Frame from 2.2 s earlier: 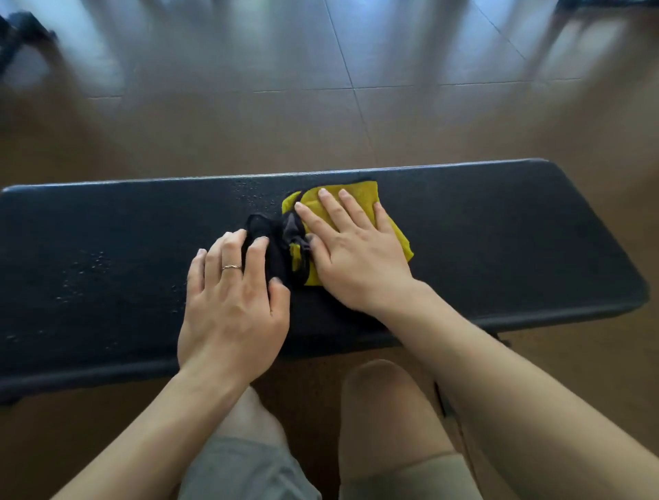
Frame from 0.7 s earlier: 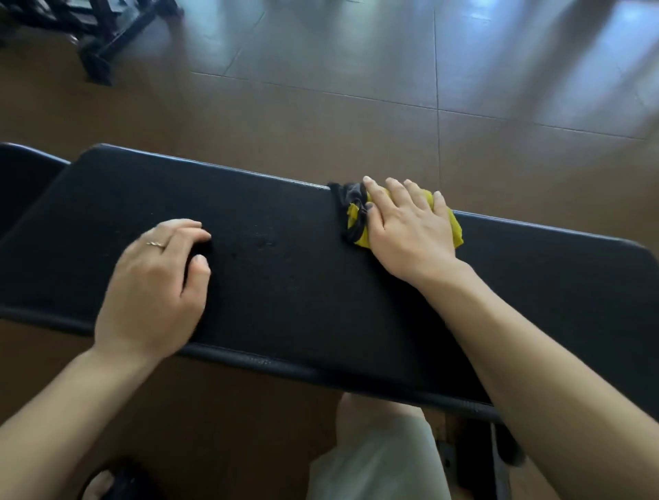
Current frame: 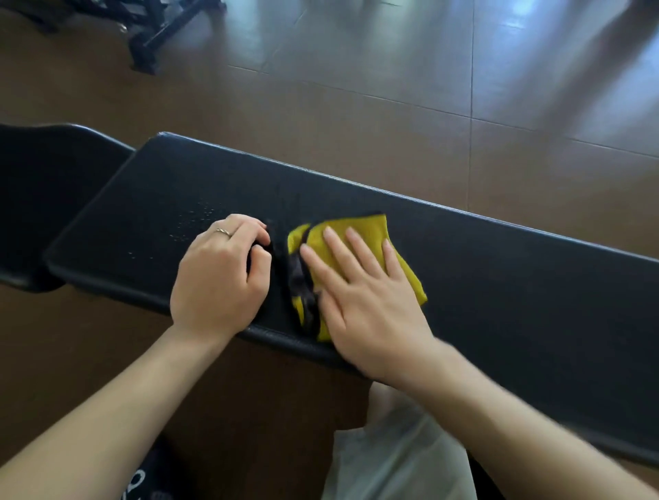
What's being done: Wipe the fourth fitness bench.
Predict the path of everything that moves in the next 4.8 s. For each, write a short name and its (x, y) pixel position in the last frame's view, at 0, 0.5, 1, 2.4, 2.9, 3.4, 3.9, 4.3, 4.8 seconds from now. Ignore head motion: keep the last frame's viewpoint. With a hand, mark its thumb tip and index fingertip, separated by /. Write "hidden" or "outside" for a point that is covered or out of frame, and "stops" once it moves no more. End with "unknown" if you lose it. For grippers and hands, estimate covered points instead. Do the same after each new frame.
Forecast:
yellow and dark gray towel: (350, 274) (306, 291) (225, 281) (213, 199) (306, 186) (263, 194) (285, 194) (330, 210) (235, 254)
left hand: (254, 247)/(263, 246) (215, 230)/(231, 232) (127, 245)/(147, 229) (125, 241)/(144, 223) (121, 245)/(137, 231) (127, 245)/(141, 232) (125, 251)/(145, 238) (128, 254)/(144, 239) (133, 253)/(144, 240)
right hand: (320, 286)/(308, 245) (280, 316)/(264, 272) (199, 316)/(184, 269) (177, 212)/(175, 179) (279, 181)/(277, 154) (238, 202)/(233, 170) (251, 199)/(251, 166) (307, 218)/(295, 187) (196, 266)/(192, 223)

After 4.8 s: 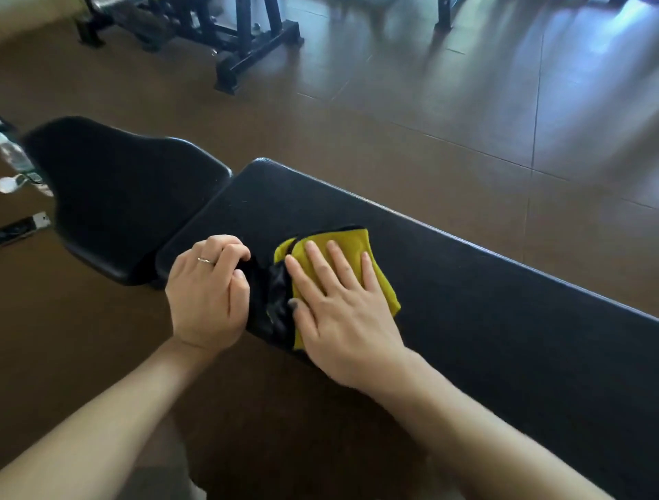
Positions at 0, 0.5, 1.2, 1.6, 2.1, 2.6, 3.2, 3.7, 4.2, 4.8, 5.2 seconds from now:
yellow and dark gray towel: (327, 286) (314, 209) (216, 248) (297, 276) (250, 287) (253, 186) (376, 226) (278, 218) (251, 278) (299, 323) (197, 259)
left hand: (234, 270)/(241, 257) (204, 219)/(206, 200) (163, 199)/(198, 198) (177, 205)/(203, 203) (176, 209)/(202, 205) (183, 210)/(200, 202) (187, 219)/(202, 207) (188, 218)/(203, 205) (189, 219)/(204, 207) (177, 205)/(196, 216) (159, 200)/(203, 210)
right hand: (293, 293)/(291, 250) (285, 206)/(293, 180) (179, 240)/(203, 208) (278, 274)/(300, 241) (220, 296)/(238, 259) (221, 177)/(231, 161) (357, 210)/(374, 190) (256, 213)/(268, 185) (222, 279)/(240, 243) (288, 351)/(275, 304) (165, 275)/(168, 234)

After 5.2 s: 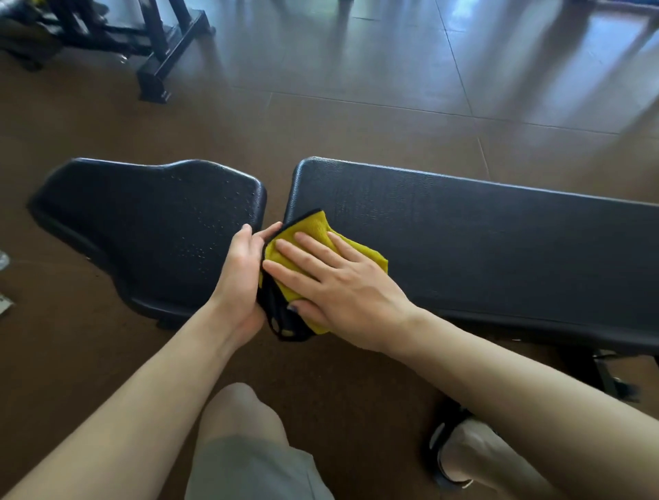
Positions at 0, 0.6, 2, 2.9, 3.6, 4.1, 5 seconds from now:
yellow and dark gray towel: (317, 272) (330, 210) (331, 235) (176, 217) (167, 229) (192, 233) (216, 225)
left hand: (249, 227)/(286, 225) (265, 230)/(295, 222) (258, 235)/(282, 231) (60, 226)/(50, 229) (71, 204)/(40, 225) (71, 213)/(36, 226) (73, 215)/(37, 222)
right hand: (293, 298)/(275, 257) (312, 211)/(301, 183) (298, 240)/(294, 202) (161, 202)/(157, 184) (139, 235)/(147, 202) (164, 234)/(177, 201) (191, 219)/(210, 193)

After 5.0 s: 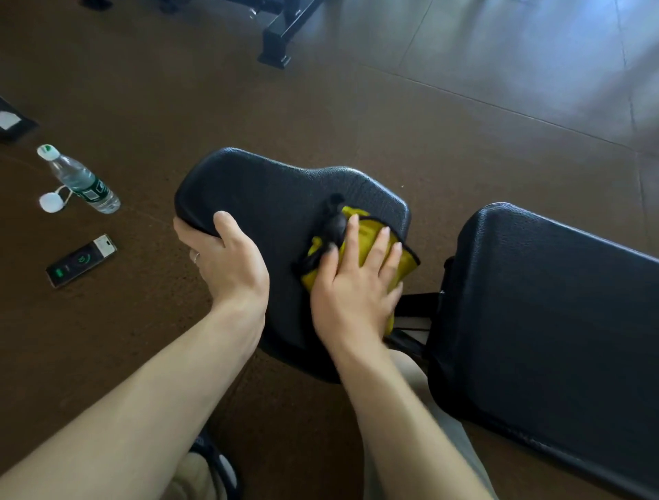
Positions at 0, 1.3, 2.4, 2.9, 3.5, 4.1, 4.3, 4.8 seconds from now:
yellow and dark gray towel: (358, 258) (360, 246) (367, 247) (285, 186) (299, 328) (298, 309) (334, 323) (373, 285)
left hand: (216, 217)/(176, 212) (218, 217)/(176, 213) (202, 199)/(178, 204) (183, 188)/(253, 194) (198, 202)/(196, 204) (200, 204)/(175, 206) (217, 210)/(172, 211) (217, 211)/(172, 212)
right hand: (334, 246)/(358, 215) (337, 231)/(367, 207) (347, 251)/(378, 227) (252, 174)/(267, 142) (300, 371)/(279, 328) (282, 338)/(283, 289) (324, 353)/(330, 305) (381, 286)/(405, 266)

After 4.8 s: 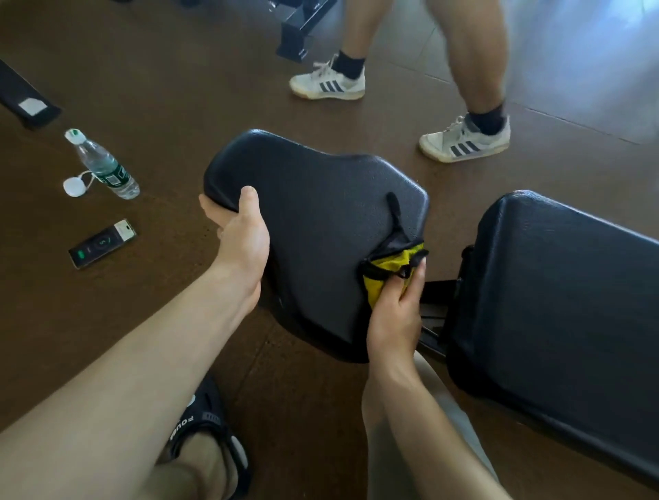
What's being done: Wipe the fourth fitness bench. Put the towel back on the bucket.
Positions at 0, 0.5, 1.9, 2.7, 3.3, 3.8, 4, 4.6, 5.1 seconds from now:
yellow and dark gray towel: (391, 270) (365, 339) hidden hidden hidden hidden hidden hidden hidden
left hand: (243, 191)/(199, 192) (255, 202)/(207, 203) unknown
right hand: (400, 271)/(423, 252) (383, 329)/(385, 336) unknown

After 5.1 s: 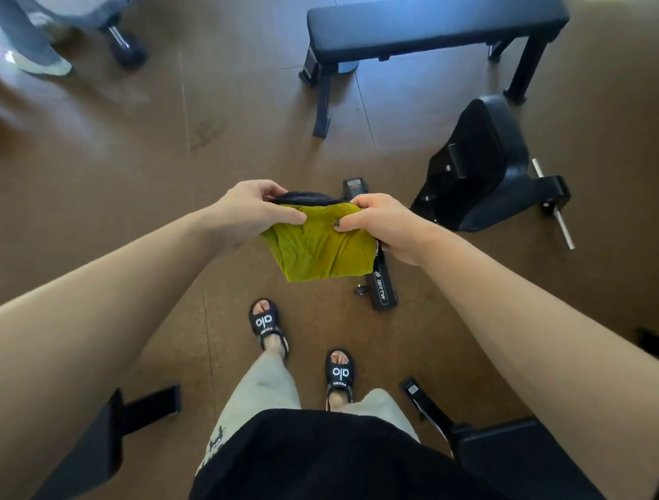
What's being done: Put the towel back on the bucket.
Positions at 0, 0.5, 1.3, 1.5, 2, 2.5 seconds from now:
yellow and dark gray towel: (321, 237) (280, 88) outside outside outside outside
left hand: (307, 216)/(297, 202) (260, 63)/(264, 64) outside outside outside outside
right hand: (335, 225)/(336, 217) (293, 75)/(294, 81) outside outside outside outside

